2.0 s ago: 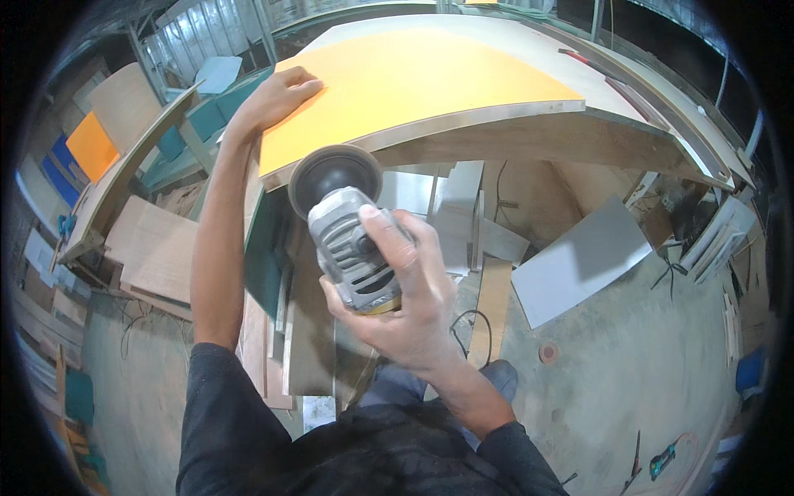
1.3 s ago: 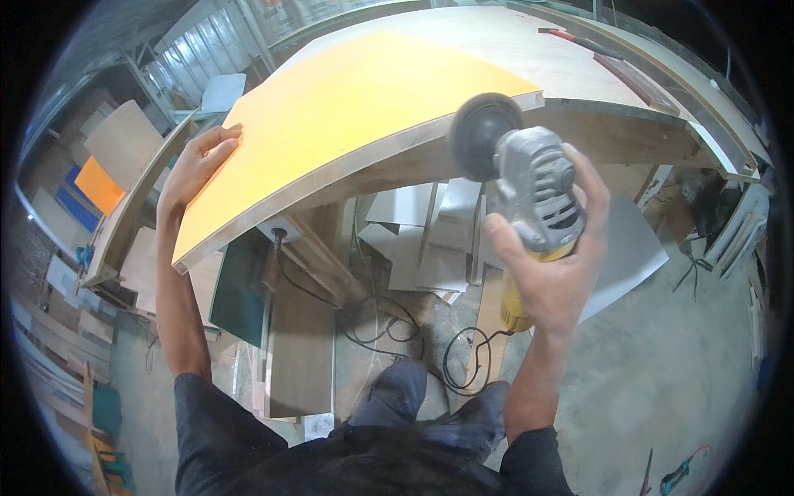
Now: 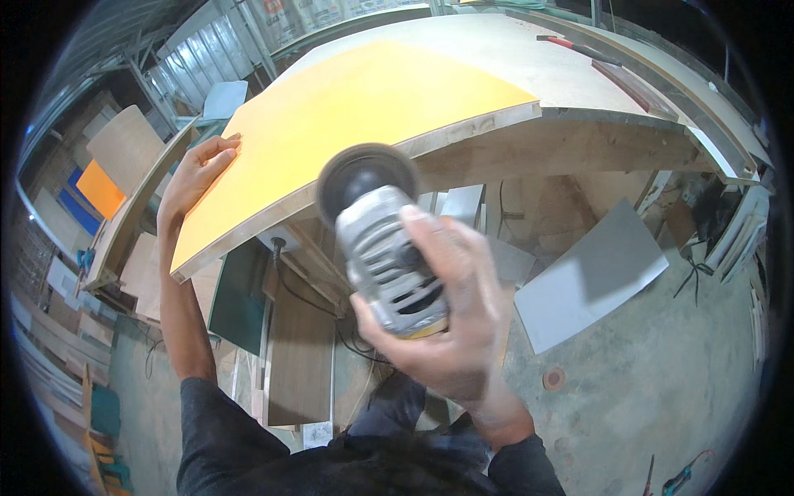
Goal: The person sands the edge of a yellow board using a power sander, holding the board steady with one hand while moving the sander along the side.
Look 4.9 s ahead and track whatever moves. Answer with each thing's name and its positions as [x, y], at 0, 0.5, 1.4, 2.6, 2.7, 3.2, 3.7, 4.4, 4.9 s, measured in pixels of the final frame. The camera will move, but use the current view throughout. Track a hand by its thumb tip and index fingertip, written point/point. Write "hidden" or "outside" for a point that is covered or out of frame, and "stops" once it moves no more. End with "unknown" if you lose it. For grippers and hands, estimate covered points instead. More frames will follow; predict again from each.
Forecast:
yellow laminated board: [347, 118] [350, 118] [339, 117] [227, 209] [226, 208] [246, 182] [255, 190] [288, 144] [299, 141]
yellow power sander: [387, 254] [536, 208] [538, 363] [473, 466] [474, 465] [468, 457] [501, 437] [493, 410] [312, 342]
left hand: [234, 150]/[238, 150] [233, 151]/[241, 152] [205, 141]/[219, 135] [236, 188]/[306, 190] [238, 187]/[306, 192] [330, 259]/[317, 233] [192, 279]/[181, 248] [153, 189]/[172, 188] [193, 181]/[192, 209]
right hand: [380, 308]/[416, 210] [509, 226]/[572, 150] [544, 348]/[591, 307] [504, 464]/[482, 444] [505, 462]/[482, 443] [495, 452]/[484, 433] [535, 429]/[518, 412] [502, 407]/[563, 367] [303, 368]/[323, 314]

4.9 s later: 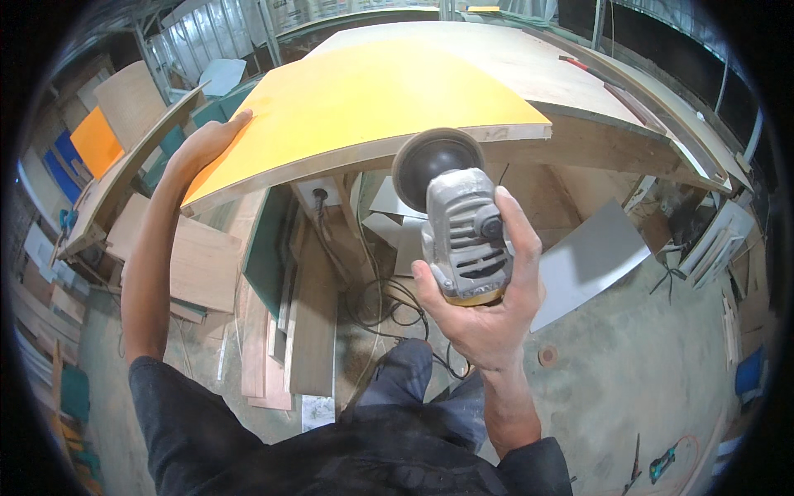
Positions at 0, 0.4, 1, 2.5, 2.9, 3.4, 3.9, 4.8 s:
yellow laminated board: [366, 99] [365, 103] [364, 104] [363, 104] [363, 104] [367, 103] [355, 117] [370, 169]
yellow power sander: [462, 229] [464, 215] [489, 207] [563, 207] [474, 210] [582, 237] [554, 374] [503, 433]
left hand: [252, 114]/[233, 148] [245, 118]/[233, 155] [245, 119]/[234, 154] [244, 117]/[240, 151] [239, 120]/[232, 156] [241, 120]/[233, 155] [254, 145]/[272, 146] [396, 181]/[416, 151]
right hand: [426, 270]/[495, 193] [430, 257]/[498, 177] [455, 257]/[528, 170] [536, 221]/[594, 168] [449, 259]/[510, 174] [578, 231]/[621, 197] [577, 354]/[571, 338] [529, 418]/[520, 400]

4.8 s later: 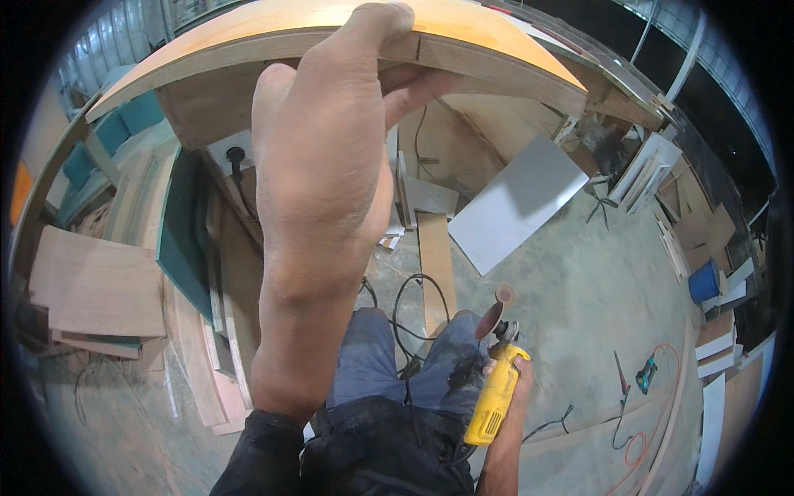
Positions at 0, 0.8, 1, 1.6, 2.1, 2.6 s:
yellow laminated board: [347, 22] outside [332, 18] [302, 50] outside hidden
yellow power sander: [499, 382] [510, 361] [525, 380] [712, 336] [614, 53] [485, 35]
left hand: [401, 20]/[408, 9] [382, 56]/[346, 62] [368, 127]/[332, 108] [232, 107]/[253, 120] unknown
right hand: [521, 357]/[503, 343] [541, 346]/[503, 331] [563, 355]/[514, 339] [728, 294]/[692, 283] [613, 41]/[597, 42] [490, 22]/[469, 22]

